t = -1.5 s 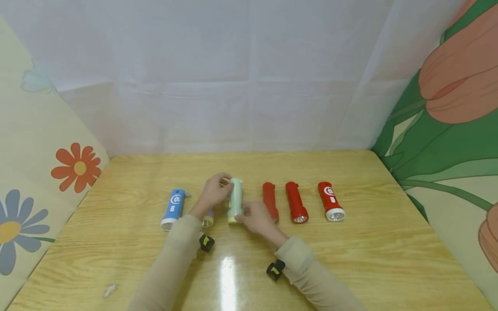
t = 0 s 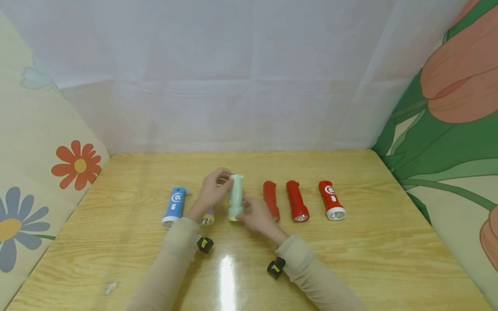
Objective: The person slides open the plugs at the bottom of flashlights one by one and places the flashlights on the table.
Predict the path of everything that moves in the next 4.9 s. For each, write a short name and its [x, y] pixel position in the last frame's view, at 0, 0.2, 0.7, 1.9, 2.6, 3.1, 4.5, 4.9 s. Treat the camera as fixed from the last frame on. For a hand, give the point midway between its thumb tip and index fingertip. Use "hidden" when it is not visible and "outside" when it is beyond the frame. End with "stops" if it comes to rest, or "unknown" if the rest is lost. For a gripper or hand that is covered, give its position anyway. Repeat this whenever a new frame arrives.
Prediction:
left hand: [234, 178] [234, 178] [235, 179] [235, 178] [236, 181] [235, 183] [232, 190] [233, 192]

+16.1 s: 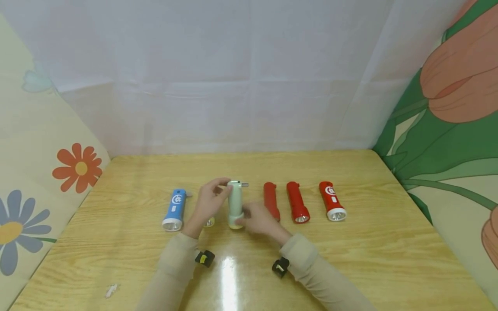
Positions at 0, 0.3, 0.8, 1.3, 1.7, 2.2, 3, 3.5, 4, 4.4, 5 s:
right hand: [237, 218] [237, 219] [237, 220] [236, 218] [236, 217] [237, 216] [238, 212] [239, 207] stops

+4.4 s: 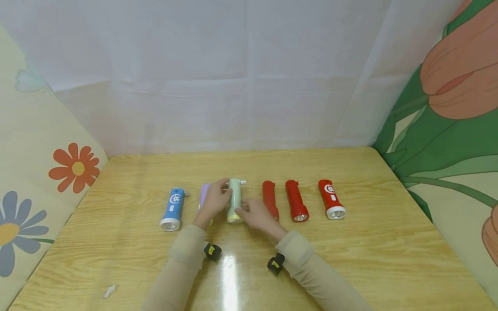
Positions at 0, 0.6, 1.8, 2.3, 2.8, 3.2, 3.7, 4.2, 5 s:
left hand: [231, 185] [231, 186] [232, 189] [232, 189] [231, 186] [233, 188] [236, 190] [239, 192] [253, 190]
right hand: [237, 206] [236, 206] [236, 207] [238, 206] [241, 204] [249, 204] [264, 208] [280, 209] [289, 208]

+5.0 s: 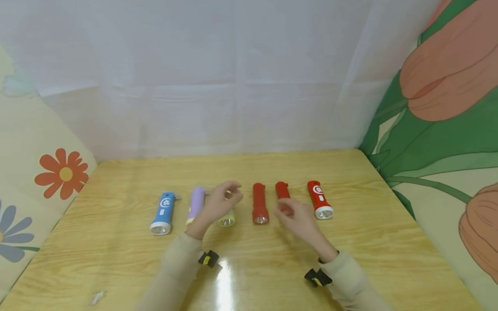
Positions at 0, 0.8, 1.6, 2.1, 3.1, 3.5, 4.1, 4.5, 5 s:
left hand: [243, 191] [249, 185] [253, 186] [256, 186] [257, 188] [257, 187] [256, 186] stops
right hand: [278, 209] [270, 208] [267, 210] [265, 209] [262, 209] stops

